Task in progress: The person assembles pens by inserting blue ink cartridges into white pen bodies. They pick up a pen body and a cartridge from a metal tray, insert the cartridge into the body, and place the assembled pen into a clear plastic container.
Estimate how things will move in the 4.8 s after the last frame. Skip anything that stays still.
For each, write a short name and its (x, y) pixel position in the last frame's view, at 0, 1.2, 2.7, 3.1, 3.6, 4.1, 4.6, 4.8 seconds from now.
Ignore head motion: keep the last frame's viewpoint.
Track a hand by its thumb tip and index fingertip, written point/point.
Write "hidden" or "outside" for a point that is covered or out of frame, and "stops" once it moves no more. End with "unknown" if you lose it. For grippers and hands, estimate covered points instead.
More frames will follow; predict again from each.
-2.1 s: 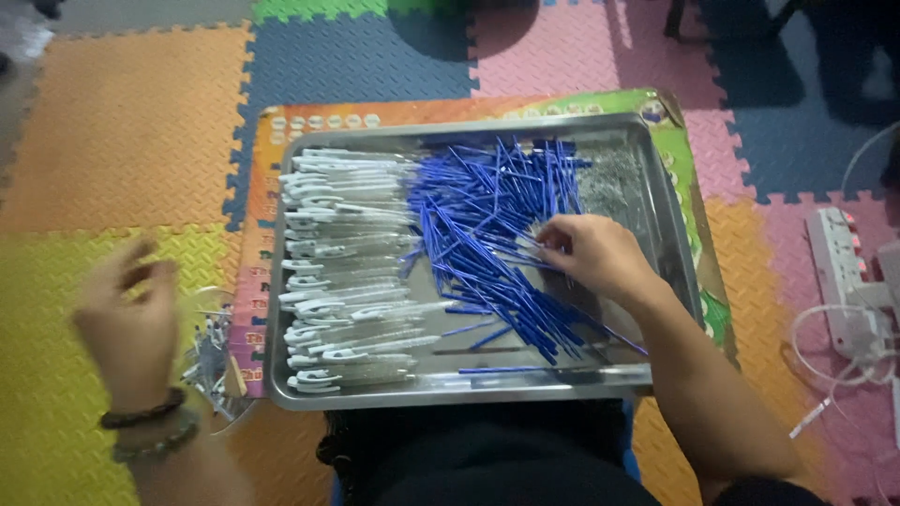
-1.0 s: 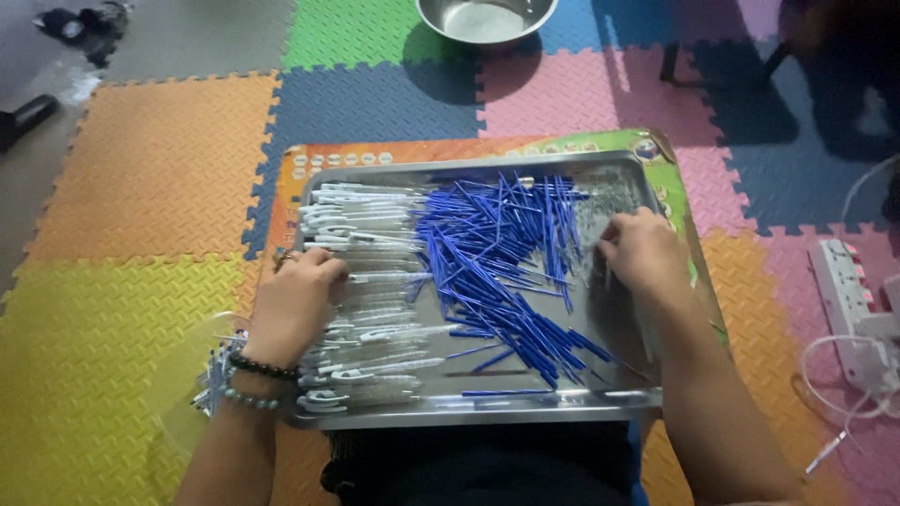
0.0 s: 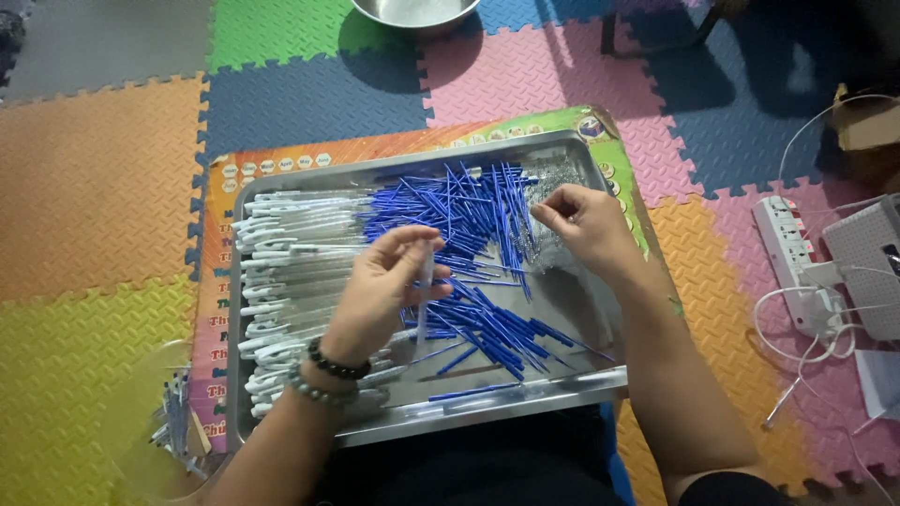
white and clear pen body: (423, 298) (443, 311) (431, 286) (460, 304) (458, 305) (457, 307) (402, 259) (318, 225)
thin blue ink cartridge: hidden hidden hidden (496, 223) (507, 210) (499, 221) (403, 266) (325, 230)
left hand: (423, 239)/(434, 233) (464, 282)/(467, 238) (437, 258)/(437, 226) (470, 281)/(480, 251) (466, 283)/(481, 256) (466, 284)/(480, 255) (385, 229)/(377, 183) (282, 208)/(255, 173)
right hand: (536, 208)/(539, 212) (503, 238)/(506, 218) (500, 264)/(504, 259) (497, 221)/(527, 151) (506, 216)/(545, 152) (497, 222)/(518, 179) (497, 289)/(499, 284) (498, 309)/(507, 304)

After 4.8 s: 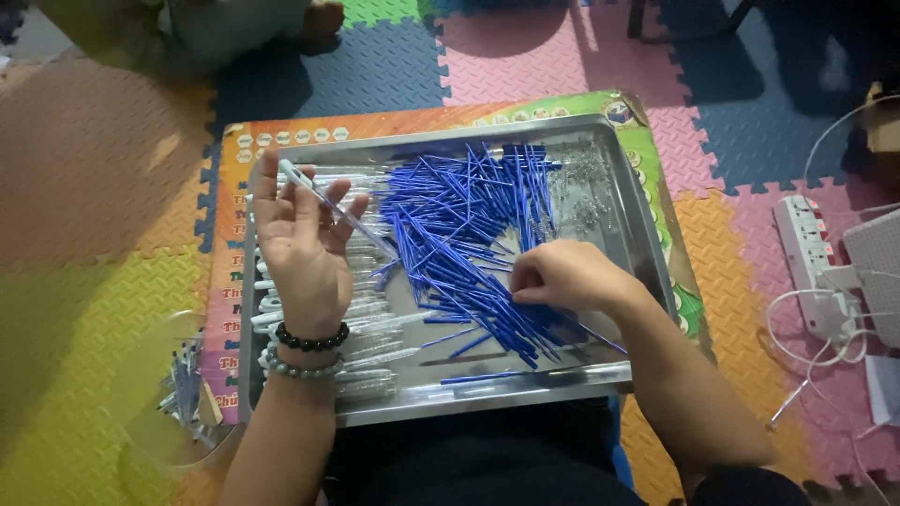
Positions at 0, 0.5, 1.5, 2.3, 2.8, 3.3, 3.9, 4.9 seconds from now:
white and clear pen body: (335, 207) (475, 298) (477, 310) (474, 302) (476, 309) (137, 365) (252, 309) (79, 381)
short blue plastic tube: hidden (520, 233) (502, 242) (496, 249) hidden hidden hidden hidden
left hand: (298, 187)/(271, 149) (488, 275)/(497, 241) (487, 279)/(504, 259) (487, 276)/(496, 253) (488, 275)/(502, 251) (126, 347)/(119, 295) (235, 295)/(199, 242) (60, 362)/(18, 350)
right hand: (512, 301)/(521, 296) (525, 212)/(531, 191) (506, 244)/(506, 227) (495, 250)/(495, 247) (497, 251)/(493, 240) (544, 221)/(537, 208) (586, 204)/(591, 199) (554, 257)/(561, 254)

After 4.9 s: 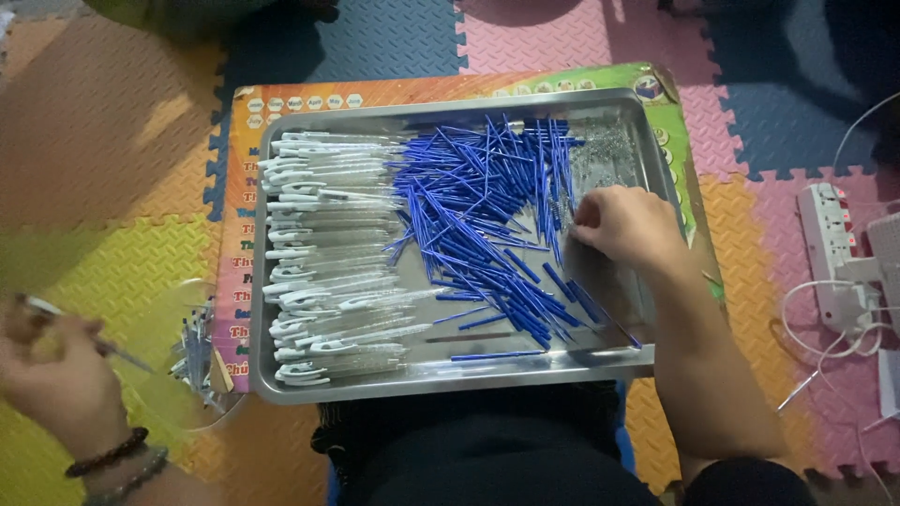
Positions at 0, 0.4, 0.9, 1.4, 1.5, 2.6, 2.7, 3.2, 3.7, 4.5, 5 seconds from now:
white and clear pen body: hidden hidden (336, 194) (435, 210) (456, 220) (476, 279) (468, 267) (462, 258) (481, 273) stops
left hand: (71, 315)/(28, 301) (150, 257)/(134, 239) (324, 206)/(328, 196) (399, 193)/(393, 165) (424, 199)/(426, 168) (495, 248)/(496, 225) (474, 230)/(478, 203) (466, 227)/(464, 193) (487, 244)/(490, 208) (501, 261)/(509, 227) (494, 253)/(501, 216)
right hand: (573, 231)/(579, 228) (583, 231)/(573, 218) (578, 226)/(569, 203) (562, 193)/(566, 177) (556, 193)/(561, 178) (510, 228)/(511, 221) (524, 209)/(527, 200) (512, 223)/(516, 214) (531, 203)/(525, 187) (523, 205)/(523, 154) (513, 215)/(506, 201)

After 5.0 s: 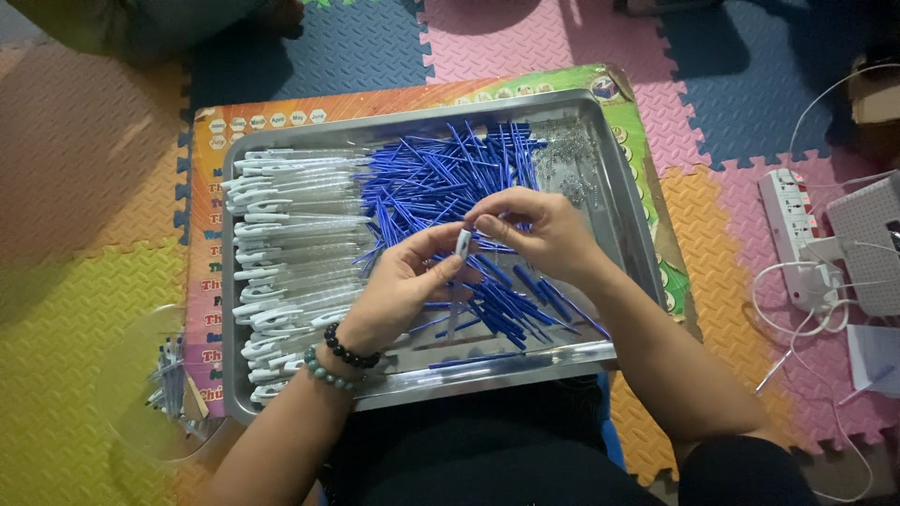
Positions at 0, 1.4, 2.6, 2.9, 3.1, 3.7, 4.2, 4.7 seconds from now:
left hand: (461, 258)/(467, 221) (453, 249)/(454, 214) (474, 268)/(482, 240) (473, 271)/(481, 242) (472, 271)/(478, 242) (470, 263)/(479, 239) (471, 265)/(480, 240) (469, 265)/(482, 247)
right hand: (477, 220)/(470, 206) (475, 245)/(471, 235) (485, 208)/(494, 194) (485, 215)/(496, 209) (483, 218)/(498, 216) (476, 232)/(476, 230) stops

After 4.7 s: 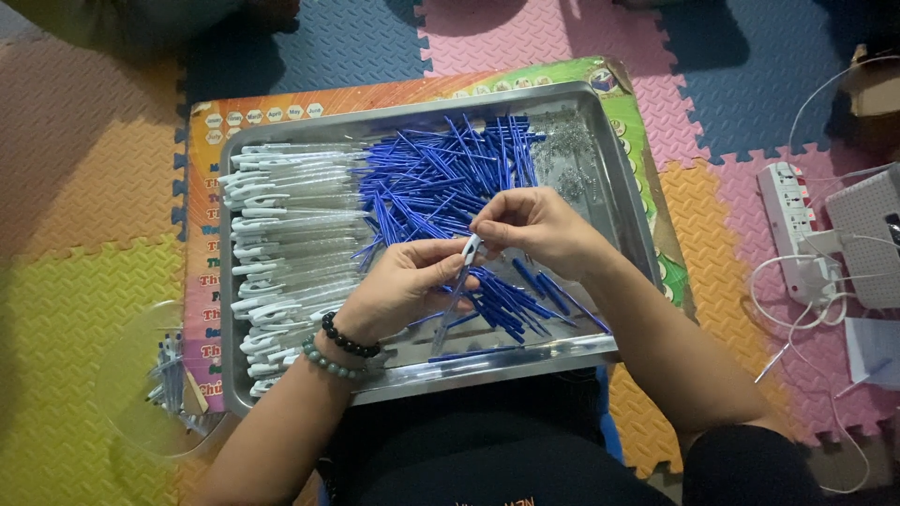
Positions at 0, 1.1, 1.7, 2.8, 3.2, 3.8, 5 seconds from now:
white and clear pen body: (454, 292) (85, 352) hidden hidden hidden hidden hidden
white and clear pen body: hidden hidden hidden (410, 236) (463, 270) (456, 276) (435, 261)
left hand: (467, 260)/(480, 242) (77, 324)/(47, 302) (129, 282)/(113, 263) (391, 212)/(386, 170) (473, 246)/(477, 219) (469, 249)/(476, 223) (435, 227)/(438, 191)
right hand: (470, 231)/(472, 230) (498, 242)/(508, 240) (482, 239)/(479, 226) (490, 204)/(495, 190) (492, 195)/(498, 183) (477, 220)/(480, 216) (490, 240)/(475, 227)

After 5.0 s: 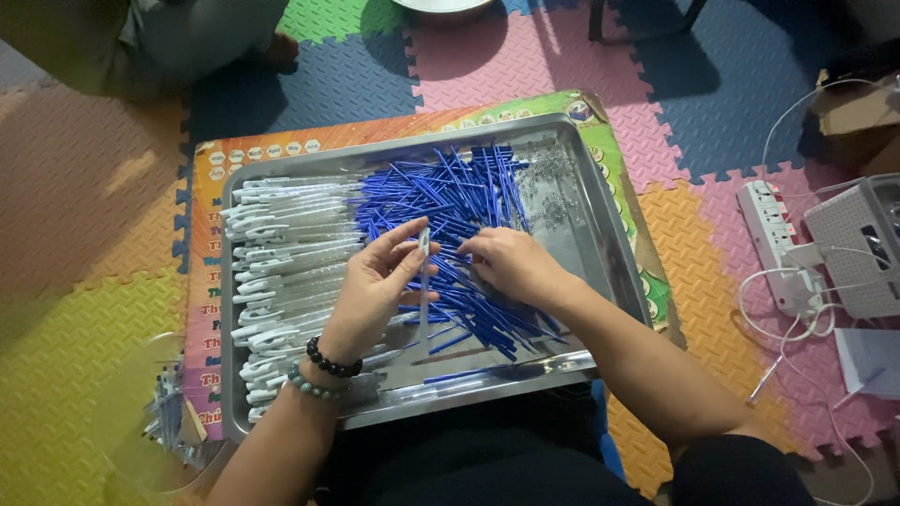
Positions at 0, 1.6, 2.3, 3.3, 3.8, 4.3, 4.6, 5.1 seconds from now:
white and clear pen body: (423, 285) (444, 301) (424, 286) (439, 293) (451, 300) (448, 301) (439, 290) (434, 278)
thin blue ink cartridge: hidden hidden hidden hidden (476, 194) (458, 238) hidden hidden
left hand: (422, 253)/(425, 219) (450, 267)/(459, 236) (405, 227)/(422, 211) (435, 251)/(442, 218) (456, 275)/(455, 233) (457, 275)/(459, 239) (442, 263)/(441, 224) (430, 253)/(426, 214)
right hand: (478, 265)/(463, 252) outside (454, 250)/(448, 242) (463, 244)/(458, 235) (478, 197)/(496, 127) (455, 223)/(457, 169) (469, 233)/(463, 232) (503, 282)/(508, 275)

